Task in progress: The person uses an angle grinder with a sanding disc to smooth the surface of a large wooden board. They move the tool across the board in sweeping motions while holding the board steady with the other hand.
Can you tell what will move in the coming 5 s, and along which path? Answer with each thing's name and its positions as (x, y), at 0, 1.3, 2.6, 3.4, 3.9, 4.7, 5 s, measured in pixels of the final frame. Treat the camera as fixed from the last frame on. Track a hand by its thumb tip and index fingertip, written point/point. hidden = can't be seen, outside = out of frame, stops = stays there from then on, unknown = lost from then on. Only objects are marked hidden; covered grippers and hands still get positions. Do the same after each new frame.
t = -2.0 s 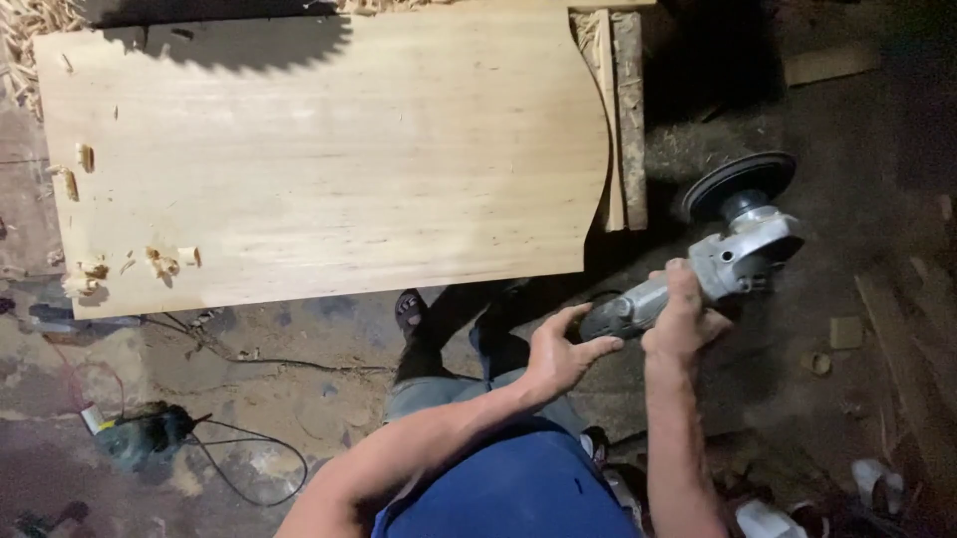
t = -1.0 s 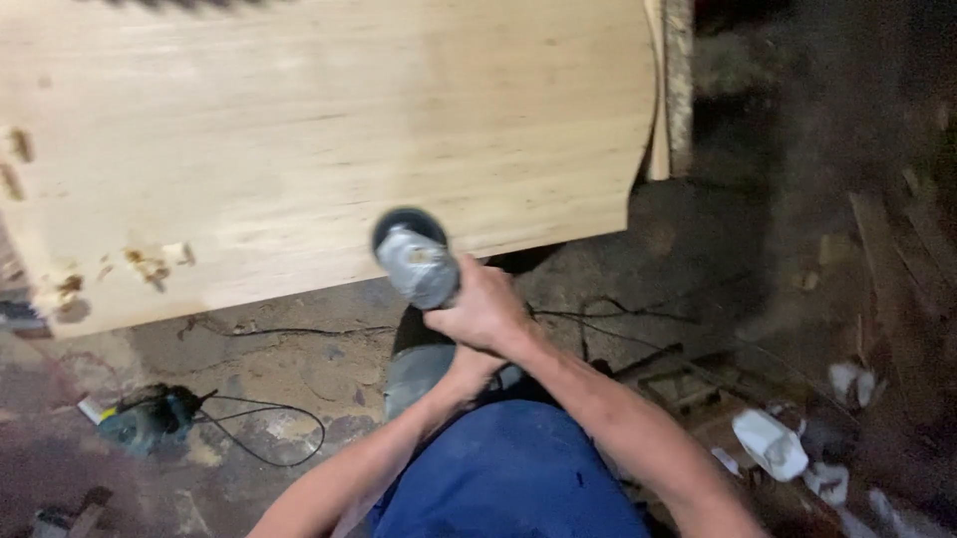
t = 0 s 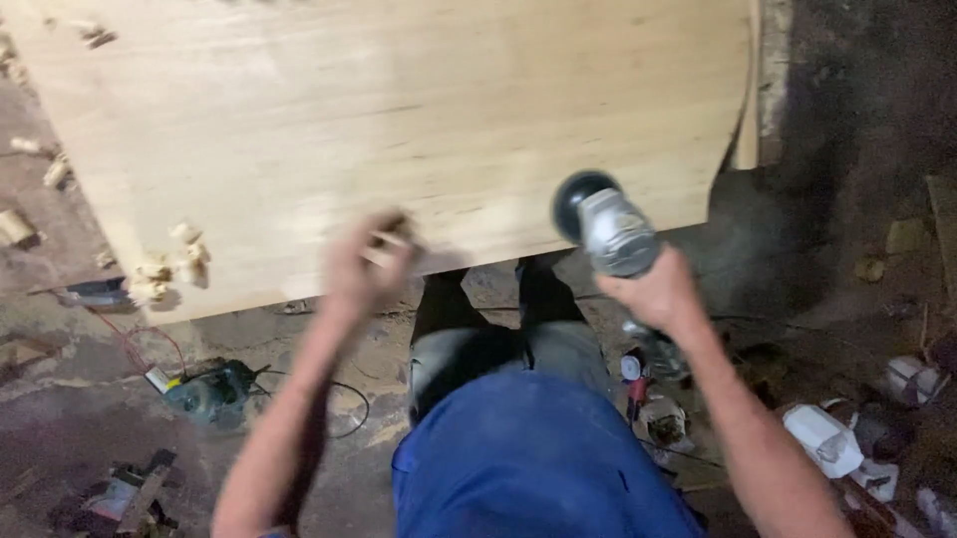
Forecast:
silver angle grinder with black sanding disc: (622, 251) (669, 214) (449, 266) (711, 251) (545, 284) (546, 271) (606, 263)
left hand: (416, 245)/(411, 215) (234, 112)/(203, 75) (234, 107)/(207, 80) (232, 108)/(206, 71) stops
right hand: (587, 291)/(618, 264) (633, 243)/(652, 233) (443, 312)/(474, 267) (675, 272)/(693, 268) (518, 319)/(550, 298) (521, 310)/(533, 297) (571, 294)/(590, 289)

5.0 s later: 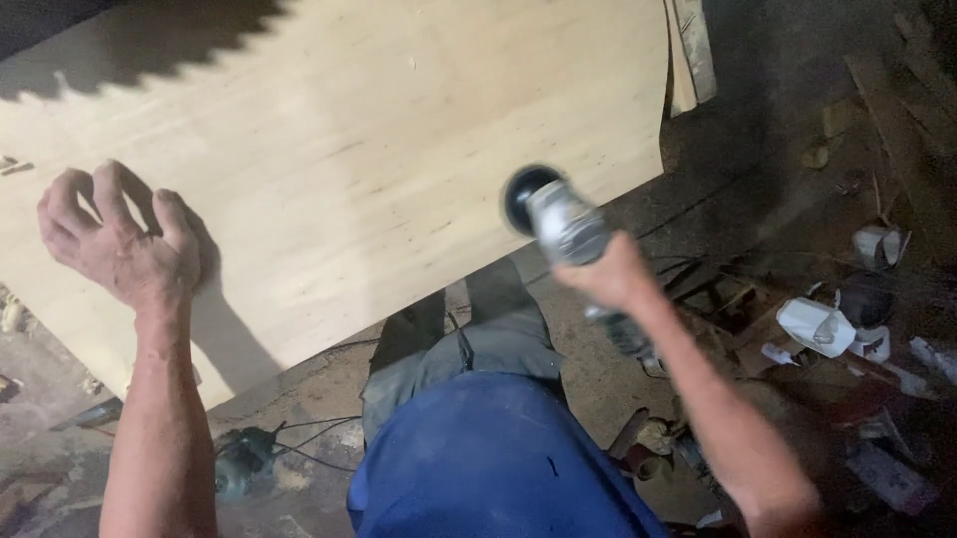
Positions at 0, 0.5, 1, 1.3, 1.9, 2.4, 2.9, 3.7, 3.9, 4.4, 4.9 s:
silver angle grinder with black sanding disc: (576, 238) (700, 109) (530, 182) (433, 236) (661, 101) (614, 113) (408, 228) (534, 175) (514, 188) (448, 265) (635, 189)
left hand: (159, 194)/(116, 170) (163, 206)/(119, 173) (163, 198)/(116, 174) (166, 197)/(118, 169) (162, 200)/(122, 177) (162, 201)/(117, 176) (164, 196)/(112, 169) (166, 199)/(112, 171) (166, 196)/(112, 169) (168, 189)/(122, 174) (154, 190)/(78, 170)
right hand: (552, 277)/(568, 265) (673, 143)/(681, 125) (515, 231)/(529, 199) (430, 287)/(444, 233) (636, 140)/(645, 126) (593, 159)/(601, 138) (408, 272)/(423, 234) (521, 223)/(531, 206) (501, 236)/(513, 216) (447, 316)/(460, 270) (607, 229)/(617, 211)

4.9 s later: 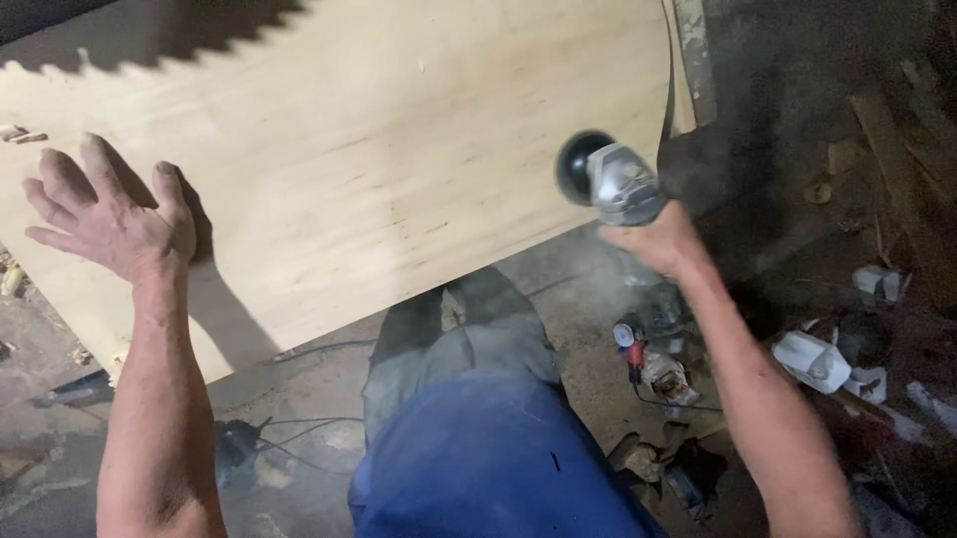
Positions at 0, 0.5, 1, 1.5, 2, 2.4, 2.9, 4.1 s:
silver angle grinder with black sanding disc: (630, 200) (688, 194) (483, 277) (253, 362) (362, 342) (360, 354) (265, 389) (451, 320)
left hand: (164, 165)/(93, 140) (162, 170)/(87, 145) (115, 248)/(90, 197) (111, 240)/(85, 203) (94, 245)/(73, 215) (103, 244)/(83, 212) (97, 240)/(72, 210) (72, 245)/(60, 221)
right hand: (600, 236)/(612, 221) (658, 220)/(676, 214) (459, 313)/(489, 292) (236, 413)/(267, 359) (335, 383)/(363, 364) (329, 389)/(358, 370) (237, 434)/(284, 380) (421, 344)/(437, 342)

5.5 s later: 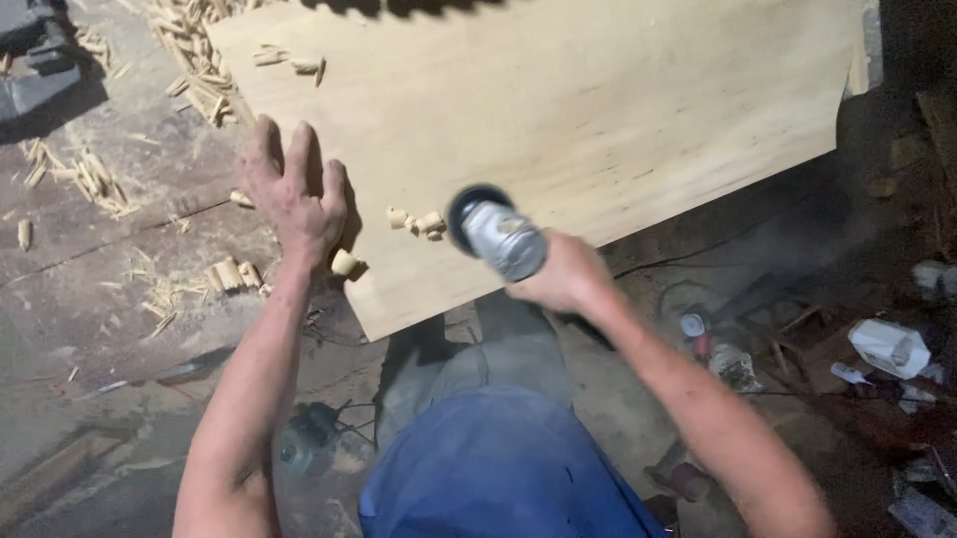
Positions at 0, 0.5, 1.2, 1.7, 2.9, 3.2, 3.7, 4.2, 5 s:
silver angle grinder with black sanding disc: (513, 250) (513, 225) (867, 62) (529, 147) outside (902, 9) (660, 94) (425, 198) (677, 121)
left hand: (339, 162)/(309, 126) (338, 166)/(305, 130) (332, 184)/(302, 149) (312, 181)/(295, 150) (343, 179)/(301, 150) (336, 180)/(303, 137) (351, 191)/(289, 153) (399, 341)/(361, 327) (372, 335)/(348, 318)
right hand: (496, 299)/(525, 263) (503, 282)/(526, 252) (832, 84)/(844, 81) (517, 203)/(539, 169) (853, 25)/(854, 20) (867, 39)/(873, 30) (635, 139)/(658, 116) (418, 258)/(444, 210) (655, 157)/(656, 128)

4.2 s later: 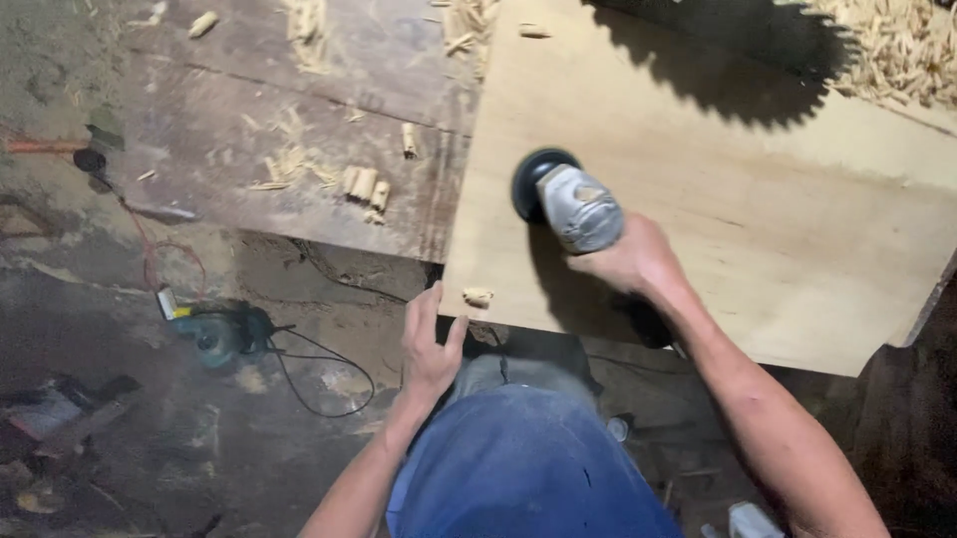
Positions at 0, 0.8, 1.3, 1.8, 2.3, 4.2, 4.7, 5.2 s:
silver angle grinder with black sanding disc: (589, 221) (794, 285) (787, 314) (580, 269) (560, 277) (467, 330) (460, 358) (678, 370)
left hand: (463, 318)/(439, 285) (450, 300)/(430, 270) (451, 299)/(436, 268) (439, 283)/(447, 265) (451, 291)/(454, 262) unknown
right hand: (555, 267)/(589, 238) (760, 301)/(770, 278) (754, 325)/(767, 312) (539, 299)/(572, 277) (517, 316)/(561, 294) (447, 362)/(482, 331) (436, 383)/(477, 361) (641, 367)/(656, 365)

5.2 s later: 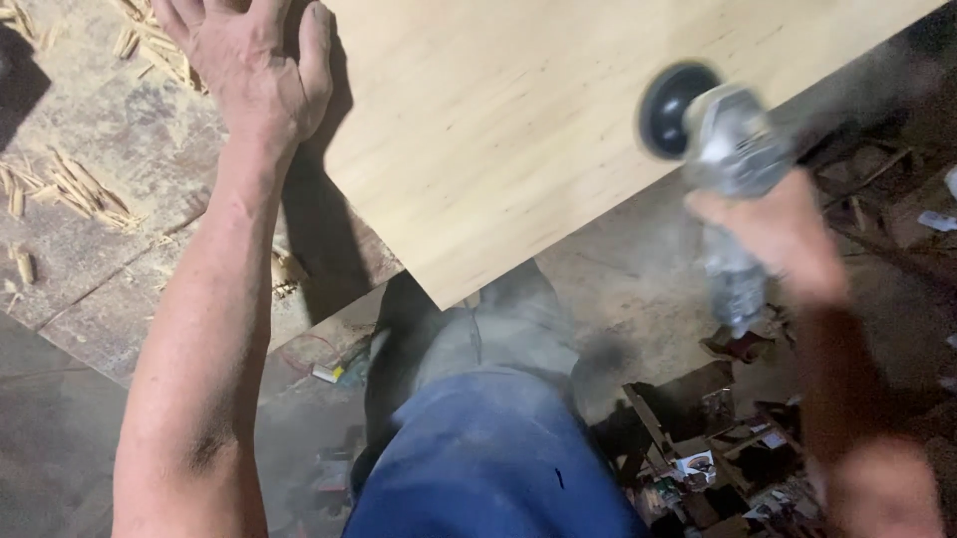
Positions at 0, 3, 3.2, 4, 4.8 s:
silver angle grinder with black sanding disc: (739, 172) (478, 318) (535, 256) outside outside
right hand: (688, 205)/(711, 181) (480, 357)/(506, 309) (516, 307)/(538, 263) outside outside

